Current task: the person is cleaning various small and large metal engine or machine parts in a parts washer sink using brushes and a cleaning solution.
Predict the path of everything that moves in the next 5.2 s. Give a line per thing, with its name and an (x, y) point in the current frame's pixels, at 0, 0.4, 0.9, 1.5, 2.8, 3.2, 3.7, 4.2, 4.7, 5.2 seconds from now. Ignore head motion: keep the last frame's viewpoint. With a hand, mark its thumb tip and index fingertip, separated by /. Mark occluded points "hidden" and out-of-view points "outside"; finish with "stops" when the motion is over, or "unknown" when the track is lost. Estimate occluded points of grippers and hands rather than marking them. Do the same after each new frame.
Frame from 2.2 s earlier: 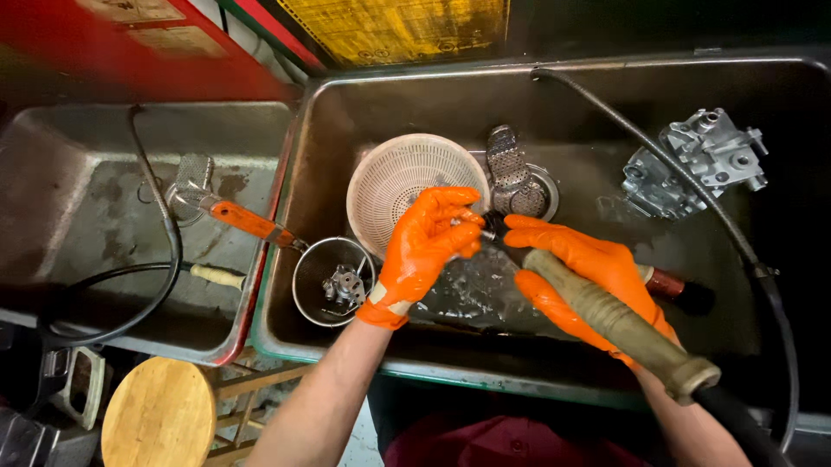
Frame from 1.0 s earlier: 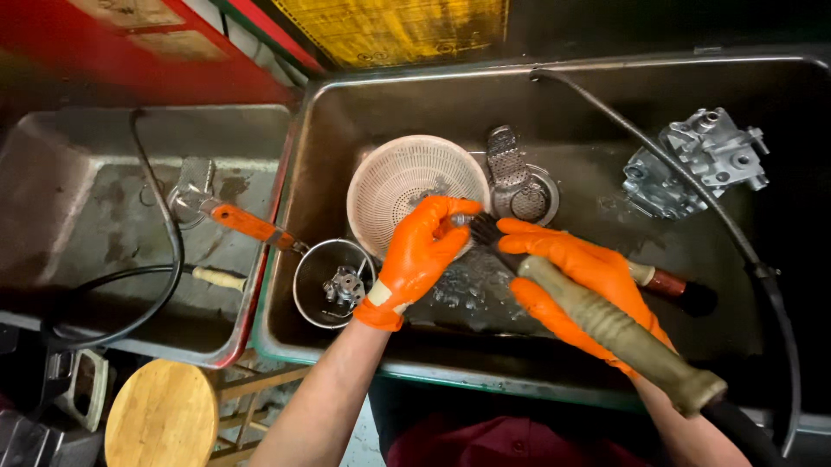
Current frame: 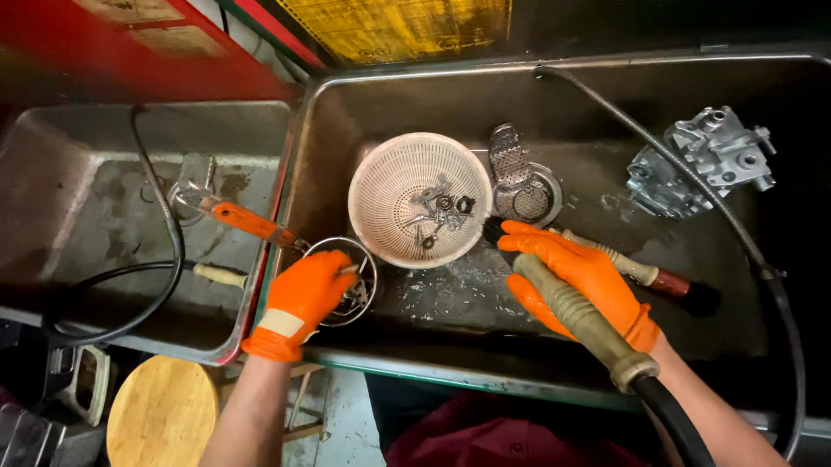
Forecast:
hose-fed cleaning brush with beige handle: (569, 305) (563, 306) (571, 303) (590, 288) (614, 287) (588, 309) (564, 305) (598, 319) (594, 324) (592, 313)
small silver cast metal plate with center hole: (428, 198) (428, 198) (446, 204) (468, 211) (465, 228) (468, 222) (462, 224) (470, 216) (472, 220) (476, 219)
left hand: (358, 276)/(352, 268) (374, 236)/(366, 240) (437, 200)/(435, 188) (465, 169)/(496, 194) (468, 190)/(497, 187) (465, 186)/(499, 193) (474, 200)/(485, 198) (491, 198)/(496, 188) (479, 210)/(501, 196) (460, 184)/(506, 197)
right hand: (521, 261)/(501, 244) (518, 262)/(500, 244) (534, 254)/(521, 230) (506, 265)/(495, 234) (513, 268)/(503, 230) (505, 278)/(495, 245) (489, 287)/(476, 260) (499, 291)/(486, 263) (507, 286)/(492, 255) (497, 287)/(482, 256)

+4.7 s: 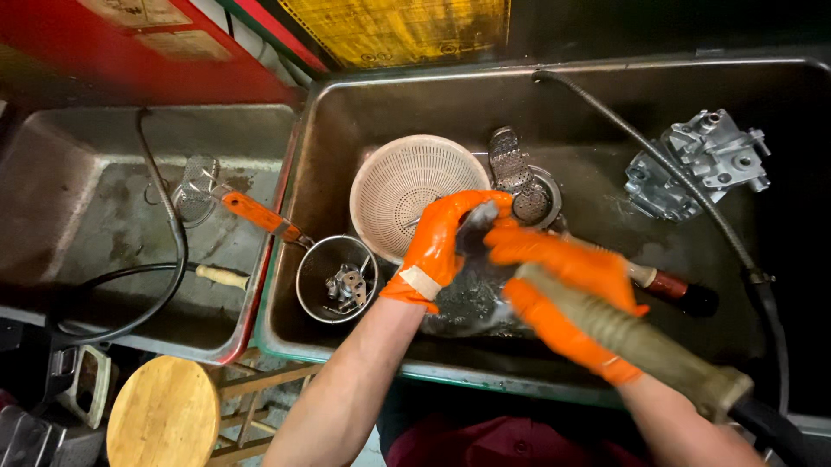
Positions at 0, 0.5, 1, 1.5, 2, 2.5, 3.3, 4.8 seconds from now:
hose-fed cleaning brush with beige handle: (597, 322) (595, 311) (636, 275) (567, 316) (564, 323) (573, 323) (588, 323) (585, 290)
small silver cast metal plate with center hole: (476, 221) (480, 220) (474, 241) (447, 238) (463, 235) (475, 243) (465, 240) (458, 233)
left hand: (482, 212)/(505, 197) (464, 186)/(509, 199) (481, 227)/(492, 194) (410, 195)/(464, 191) (423, 189)/(481, 197) (442, 195)/(499, 196) (416, 197)/(477, 188) (406, 195)/(463, 209)
right hand: (511, 285)/(497, 254) (501, 286)/(487, 255) (546, 241)/(538, 213) (490, 288)/(478, 256) (476, 298)/(468, 265) (498, 279)/(496, 245) (510, 279)/(495, 251) (511, 270)/(491, 242)

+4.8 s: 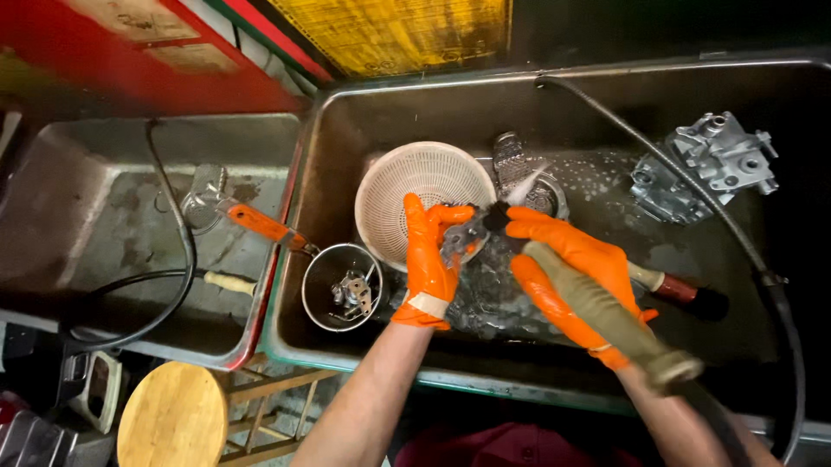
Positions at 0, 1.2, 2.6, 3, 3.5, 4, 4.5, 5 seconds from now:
hose-fed cleaning brush with beige handle: (587, 297) (608, 291) (587, 274) (580, 306) (591, 290) (601, 279) (597, 276) (598, 299)
left hand: (409, 203)/(466, 217) (419, 199)/(480, 191) (414, 189)/(463, 187) (410, 190)/(470, 189) stops
right hand: (512, 277)/(493, 250) (520, 270)/(502, 243) (499, 286)/(489, 260) (501, 282)/(486, 251) (510, 272)/(494, 244) (520, 261)/(506, 230) (524, 260)/(509, 230) (512, 280)/(496, 246)

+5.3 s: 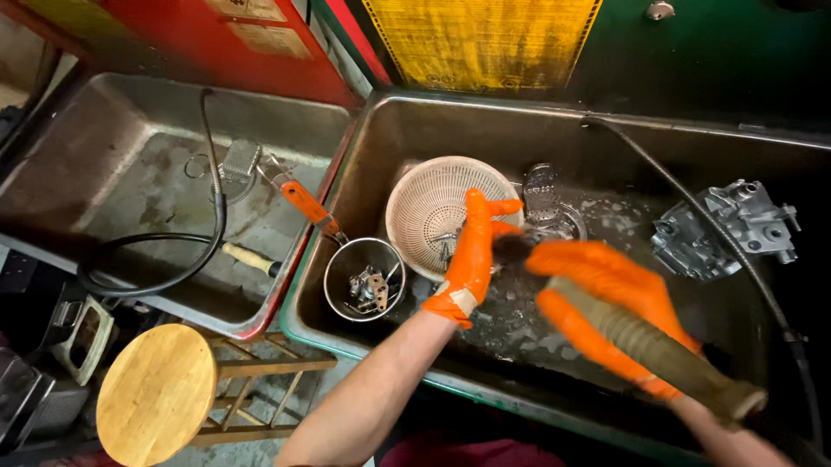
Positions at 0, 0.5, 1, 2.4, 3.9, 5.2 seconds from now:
hose-fed cleaning brush with beige handle: (628, 333) (571, 351) (601, 318) (582, 306) (611, 307) (599, 277)
left hand: (469, 197)/(521, 210) (471, 196)/(523, 215) (495, 207)/(533, 238) (521, 243)/(528, 242) (486, 203)/(500, 218) (497, 224)/(507, 244)
right hand: (549, 296)/(540, 263) (542, 299)/(530, 267) (547, 279)/(535, 249) (557, 284)/(552, 257) (524, 280)/(528, 259) (520, 266)/(512, 255)

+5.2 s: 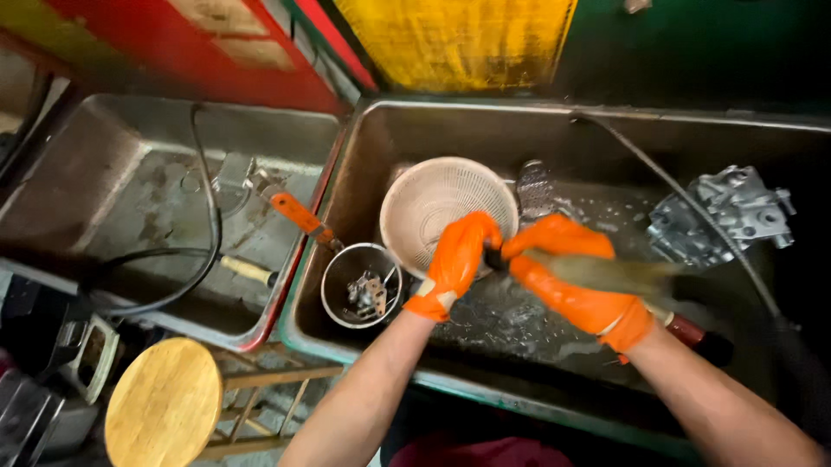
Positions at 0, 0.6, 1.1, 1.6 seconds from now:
hose-fed cleaning brush with beige handle: (587, 271) (556, 283) (558, 347) (545, 343)
small silver cast metal plate with center hole: hidden (484, 244) (467, 250) (472, 233)
left hand: (488, 222)/(499, 241) (474, 197)/(501, 185) (450, 199)/(484, 148) (452, 203)/(471, 194)
right hand: (510, 264)/(501, 253) (516, 277)/(501, 259) (578, 328)/(560, 307) (496, 233)/(490, 221)

